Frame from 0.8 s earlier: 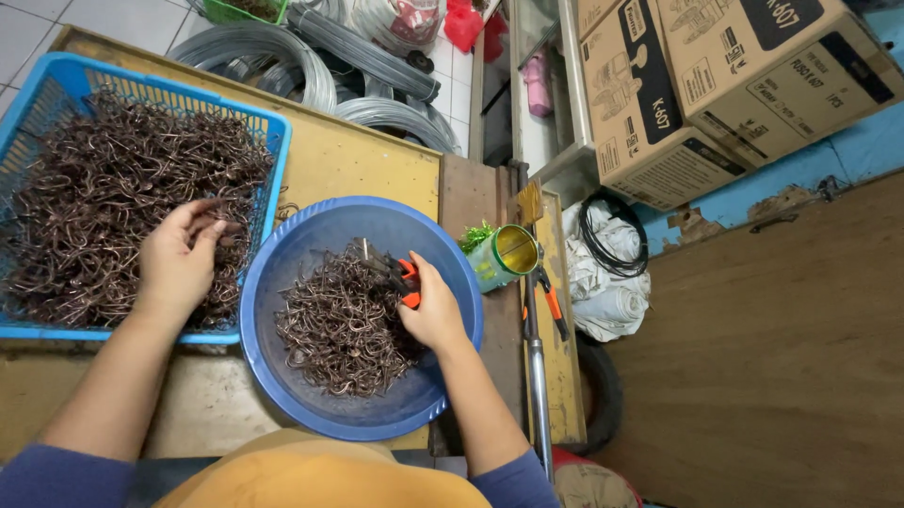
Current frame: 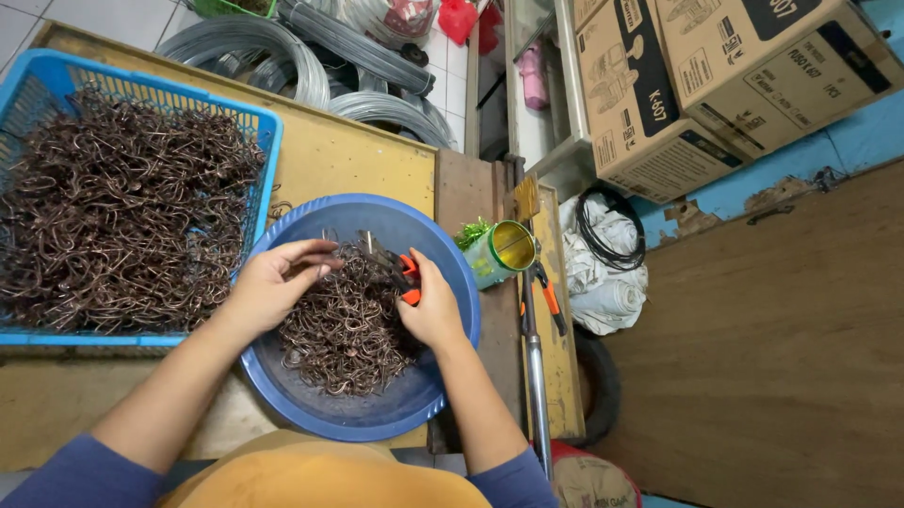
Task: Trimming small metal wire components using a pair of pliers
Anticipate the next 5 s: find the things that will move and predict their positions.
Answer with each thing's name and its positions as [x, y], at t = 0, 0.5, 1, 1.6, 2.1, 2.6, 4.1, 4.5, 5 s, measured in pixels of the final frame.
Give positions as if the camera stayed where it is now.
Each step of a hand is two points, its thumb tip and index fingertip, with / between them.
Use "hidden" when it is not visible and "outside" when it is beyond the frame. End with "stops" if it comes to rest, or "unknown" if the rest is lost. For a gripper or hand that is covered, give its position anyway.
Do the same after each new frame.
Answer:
orange-handled pliers: [398, 271] [398, 270] [397, 270] [396, 276] [386, 279] stops
small bent brown wire piece: [335, 257] [324, 259] [326, 270] [335, 274] [334, 275] [336, 277] [327, 268] stops
left hand: [327, 271]/[336, 242] [326, 253]/[331, 253] [334, 282]/[330, 263] [335, 276]/[332, 278] [333, 278]/[331, 285] [336, 285]/[334, 286] [329, 274]/[325, 277] stops
right hand: [402, 299]/[411, 248] [401, 300]/[411, 249] [402, 300]/[412, 249] [402, 304]/[402, 258] [401, 309]/[396, 263] [405, 309]/[401, 268] [389, 317]/[388, 271] [387, 310]/[393, 275] [389, 307]/[395, 287]

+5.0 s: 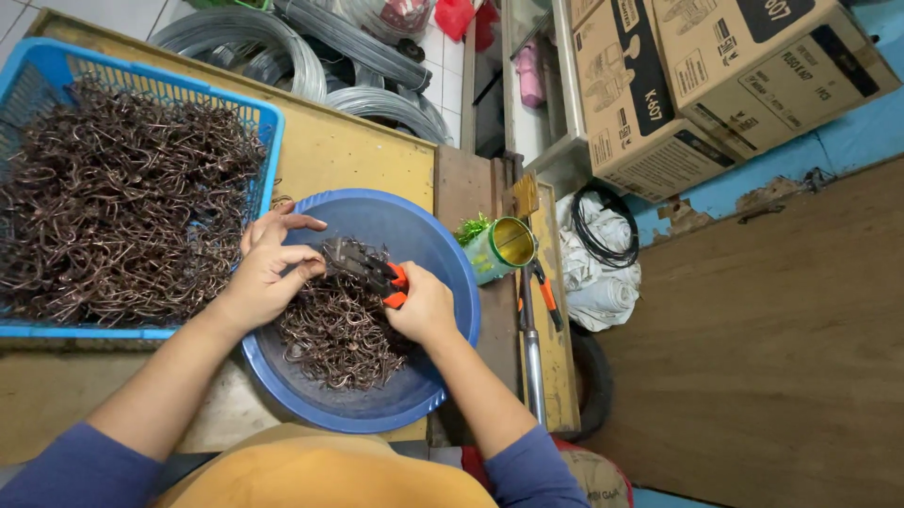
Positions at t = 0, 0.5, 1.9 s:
orange-handled pliers: [380, 275] [378, 277] [405, 262]
left hand: [327, 264]/[324, 268] [328, 261]/[324, 264] [252, 241]/[238, 206]
right hand: [389, 302]/[395, 282] [391, 304]/[398, 291] [408, 294]/[413, 245]

